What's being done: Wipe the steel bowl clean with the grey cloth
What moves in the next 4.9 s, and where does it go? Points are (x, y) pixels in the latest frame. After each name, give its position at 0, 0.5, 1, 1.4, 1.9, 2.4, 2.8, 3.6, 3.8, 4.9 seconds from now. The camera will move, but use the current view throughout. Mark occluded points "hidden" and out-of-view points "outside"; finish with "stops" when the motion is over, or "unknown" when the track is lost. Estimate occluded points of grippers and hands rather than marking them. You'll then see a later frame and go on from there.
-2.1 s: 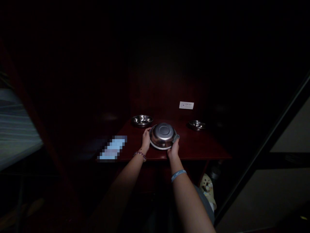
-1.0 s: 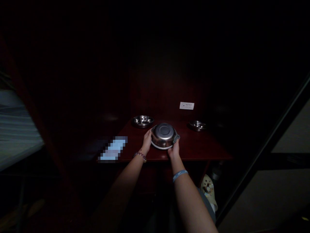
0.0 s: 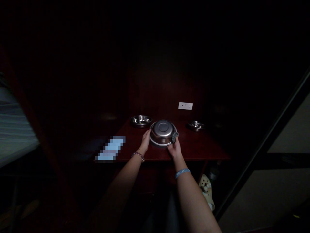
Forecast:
upside-down steel bowl: (163, 132) (159, 134) (161, 137) (163, 134) (161, 135) (162, 139) (162, 139) (164, 134) (164, 134) (163, 138)

